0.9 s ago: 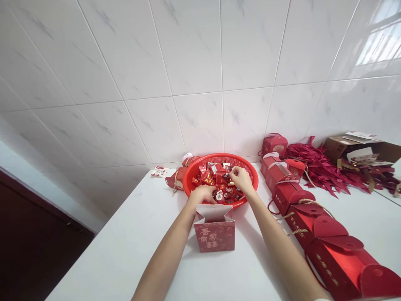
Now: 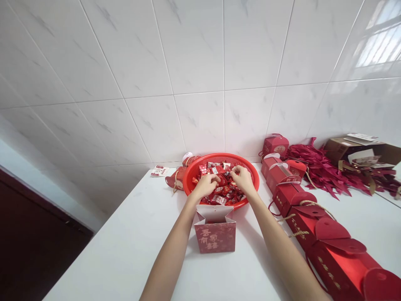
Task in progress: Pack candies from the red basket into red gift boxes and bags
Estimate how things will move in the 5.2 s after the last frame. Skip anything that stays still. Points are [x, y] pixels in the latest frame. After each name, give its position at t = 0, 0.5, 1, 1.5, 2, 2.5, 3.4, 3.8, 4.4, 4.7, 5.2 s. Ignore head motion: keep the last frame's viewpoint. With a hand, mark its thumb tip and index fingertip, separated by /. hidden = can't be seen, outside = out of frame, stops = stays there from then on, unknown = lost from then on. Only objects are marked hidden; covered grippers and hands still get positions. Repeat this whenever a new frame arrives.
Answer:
red gift box with gold characters: [216, 232] [216, 232] [216, 232] [216, 232] [216, 232] [217, 231] [220, 232] [230, 231] [222, 223] stops
small handful of wrapped candies: hidden hidden [232, 171] [231, 170] [228, 167] [222, 195] [217, 231] [217, 231] hidden hidden hidden
left hand: [213, 183]/[221, 183] [222, 208]/[228, 190] [219, 200]/[226, 192] [220, 184]/[224, 172] [209, 175]/[207, 170] [209, 222]/[215, 215] [208, 236]/[221, 214] [214, 236]/[235, 225] [210, 210]/[220, 200] [206, 211]/[211, 215] [210, 213]/[211, 216]
right hand: [232, 172]/[231, 174] [232, 173]/[231, 175] [234, 173]/[231, 163] [232, 171]/[230, 164] [225, 168]/[230, 165] [230, 196]/[226, 193] [229, 201]/[221, 193] [231, 216]/[222, 199] [236, 212]/[229, 199] [233, 208]/[239, 207] [233, 209]/[241, 208]

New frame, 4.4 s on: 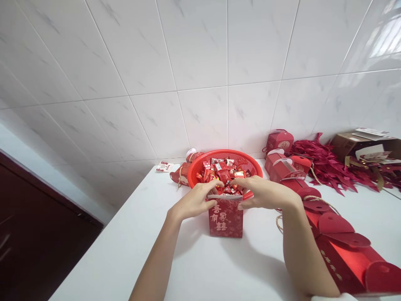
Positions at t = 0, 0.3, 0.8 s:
left hand: [214, 203]/[224, 194] [210, 204]/[215, 208] [214, 207]/[215, 209]
right hand: [239, 205]/[233, 193] [237, 202]/[242, 201] [236, 203]/[244, 202]

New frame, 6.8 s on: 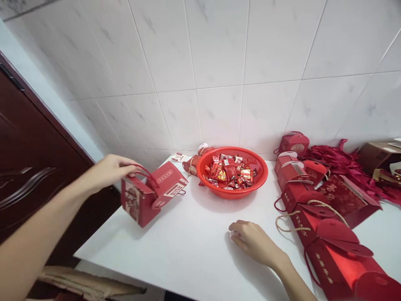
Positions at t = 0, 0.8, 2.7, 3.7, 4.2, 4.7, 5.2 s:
red gift box with couple illustration: [139, 201] [180, 196] [222, 211] stops
flat red gift bag with handles: [168, 181] [185, 174] stops
left hand: [141, 169]/[140, 170] [179, 180]/[181, 171] unknown
right hand: [236, 235]/[231, 238] [230, 225]/[223, 217] [238, 191]/[237, 183] [234, 169]/[234, 163] [239, 162]/[241, 158] [236, 161]/[239, 159] [236, 163]/[235, 161]

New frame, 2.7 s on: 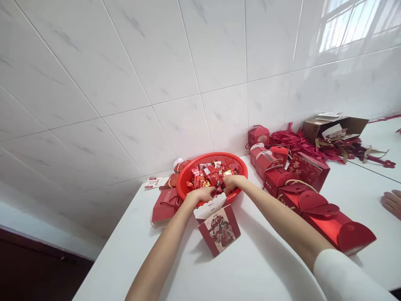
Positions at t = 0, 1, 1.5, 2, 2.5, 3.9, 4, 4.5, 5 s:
right hand: [227, 198]/[224, 189] [217, 177]/[215, 171] [219, 168]/[219, 164] [217, 169]/[218, 165] [216, 170]/[215, 169] [218, 165]/[222, 168] [216, 167]/[222, 170] [213, 175]/[215, 175] [218, 168]/[220, 169]

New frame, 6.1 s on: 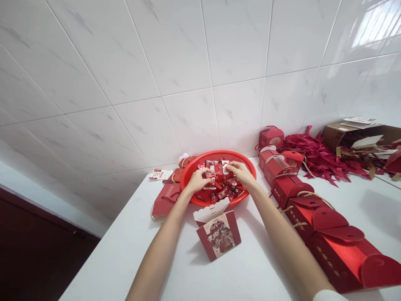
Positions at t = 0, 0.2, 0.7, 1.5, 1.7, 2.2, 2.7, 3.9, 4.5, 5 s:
handful of red and white wrapped candies: [226, 168] [226, 168] [227, 169] [227, 168] [227, 168] [225, 169] [224, 173] [230, 166] [232, 167] [236, 189]
left hand: [212, 180]/[214, 174] [207, 176]/[211, 171] [212, 203]/[225, 190] [214, 205]/[217, 207] [220, 194]/[219, 193] [218, 175]/[216, 174] [218, 171]/[215, 172] [217, 196]/[222, 189] [213, 180]/[213, 172] [175, 185]/[182, 193]
right hand: [224, 167]/[226, 167] [224, 165]/[226, 167] [225, 166]/[227, 167] [225, 165]/[227, 167] [224, 165]/[227, 167] [222, 166]/[225, 168] [218, 179]/[223, 174] [221, 167]/[228, 165] [226, 173]/[223, 166] [225, 199]/[237, 199]

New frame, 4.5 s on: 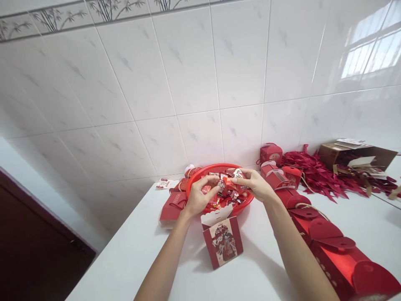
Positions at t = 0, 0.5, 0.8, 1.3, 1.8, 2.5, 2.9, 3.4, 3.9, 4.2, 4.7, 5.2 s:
handful of red and white wrapped candies: [236, 176] [240, 192] [230, 200] [225, 205] [224, 204] [223, 205] [218, 214] hidden hidden hidden hidden hidden
red wrapped candy: hidden hidden hidden hidden hidden hidden outside outside [240, 290] [217, 218] hidden hidden
left hand: [220, 187]/[219, 181] [191, 187]/[195, 195] [205, 194]/[206, 202] [208, 217]/[211, 226] [212, 219]/[208, 231] [215, 233]/[219, 221] [217, 233]/[220, 224] [217, 232]/[217, 223] [217, 233]/[218, 226] [218, 235]/[221, 229] [219, 240]/[221, 227] [223, 234]/[224, 221]
right hand: [231, 181]/[228, 175] [231, 199]/[240, 202] [221, 208]/[230, 209] [219, 211]/[231, 212] [219, 211]/[232, 209] [218, 211]/[231, 208] [220, 219]/[221, 216] outside outside [216, 211]/[218, 209] [232, 237]/[226, 214] [233, 227]/[231, 221]

